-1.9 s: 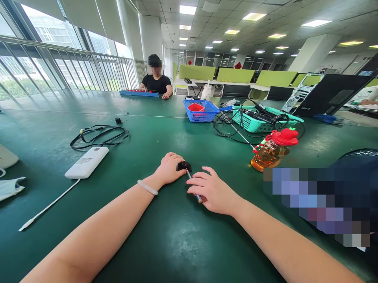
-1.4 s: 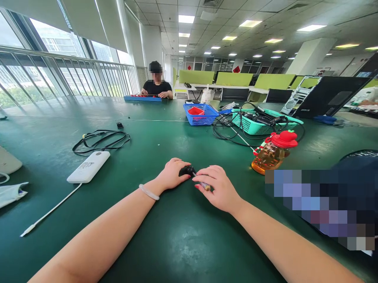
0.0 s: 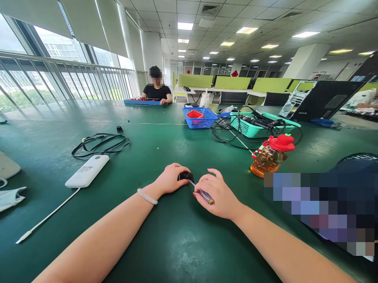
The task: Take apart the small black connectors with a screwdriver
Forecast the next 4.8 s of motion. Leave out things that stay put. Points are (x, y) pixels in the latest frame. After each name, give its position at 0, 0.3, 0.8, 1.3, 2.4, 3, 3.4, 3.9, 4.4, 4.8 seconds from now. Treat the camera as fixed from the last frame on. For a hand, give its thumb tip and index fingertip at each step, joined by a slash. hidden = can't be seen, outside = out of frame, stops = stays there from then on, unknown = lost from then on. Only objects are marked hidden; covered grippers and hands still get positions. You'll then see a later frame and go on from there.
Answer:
slim screwdriver with clear handle: (201, 192) (203, 184) (204, 183) (196, 195) (205, 175) (200, 189) (199, 188) (200, 184) (203, 184) (203, 190)
right hand: (196, 193)/(196, 195) (199, 185)/(199, 189) (199, 182)/(198, 189) (196, 197)/(188, 193) (203, 176)/(201, 175) (196, 192)/(192, 191) (196, 192)/(191, 189) (198, 185)/(196, 186) (202, 184)/(200, 189) (202, 189)/(200, 193)

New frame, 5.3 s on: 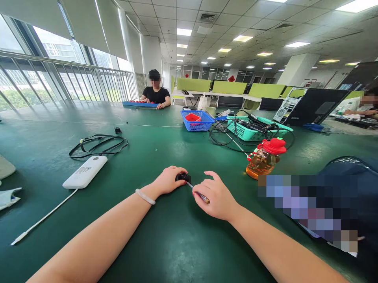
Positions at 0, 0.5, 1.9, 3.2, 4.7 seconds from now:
slim screwdriver with clear handle: (197, 192) (197, 193) (197, 190) (195, 186) (203, 175)
left hand: (185, 182)/(188, 173) (185, 181)/(188, 173) (185, 181)/(187, 171) (184, 180)/(186, 167) (185, 181)/(186, 162)
right hand: (196, 191)/(195, 196) (195, 193)/(194, 196) (195, 190)/(194, 193) (195, 188)/(192, 188) (201, 174)/(200, 174)

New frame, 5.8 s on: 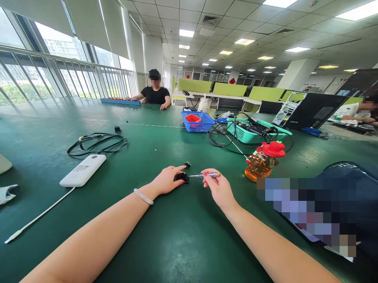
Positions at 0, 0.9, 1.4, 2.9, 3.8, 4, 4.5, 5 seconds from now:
slim screwdriver with clear handle: (204, 175) (197, 185) (200, 182) (202, 181) (211, 171) (210, 171) (201, 170) (199, 171)
small black connector: (181, 178) (181, 177) (182, 178) (183, 182) (183, 182) (183, 182) (183, 182) (173, 170)
left hand: (184, 181)/(187, 165) (184, 182)/(187, 172) (184, 182)/(187, 173) (188, 189)/(191, 178) (177, 170)/(179, 167) (175, 175)/(177, 174) (189, 185)/(194, 178) (175, 173)/(177, 162)
right hand: (203, 172)/(201, 174) (194, 186)/(190, 185) (197, 183)/(193, 185) (201, 179)/(198, 181) (209, 169)/(209, 168) (208, 171)/(206, 171) (202, 175)/(197, 169) (200, 175)/(196, 171)

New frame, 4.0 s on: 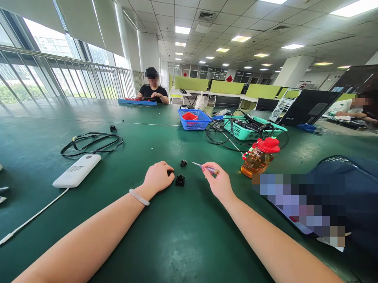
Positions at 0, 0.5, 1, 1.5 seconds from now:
slim screwdriver with clear handle: (206, 168) (197, 168) (195, 169) (199, 166)
small black connector: (180, 181) (180, 181) (169, 169) (175, 175)
small black connector insert: (184, 163) (184, 162) (179, 165) (180, 174)
left hand: (172, 173)/(174, 172) (186, 183)/(190, 176) (172, 171)/(173, 160) (182, 179)/(182, 170)
right hand: (203, 168)/(202, 168) (198, 173)/(193, 167) (196, 173)/(192, 169) (207, 163)/(201, 163)

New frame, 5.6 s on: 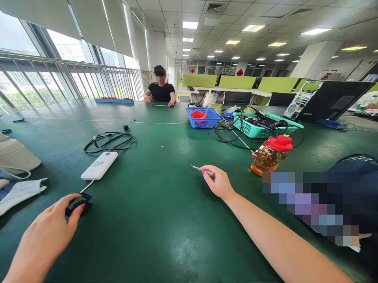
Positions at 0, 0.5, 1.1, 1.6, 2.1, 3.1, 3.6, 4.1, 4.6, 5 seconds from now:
slim screwdriver with clear handle: (203, 171) (202, 170) (201, 173) (200, 174) (196, 182) stops
small black connector: hidden hidden (123, 192) (187, 166) stops
right hand: (204, 172)/(200, 171) (203, 172)/(199, 171) (201, 175)/(197, 173) (201, 176)/(197, 175) (196, 184)/(193, 185) stops

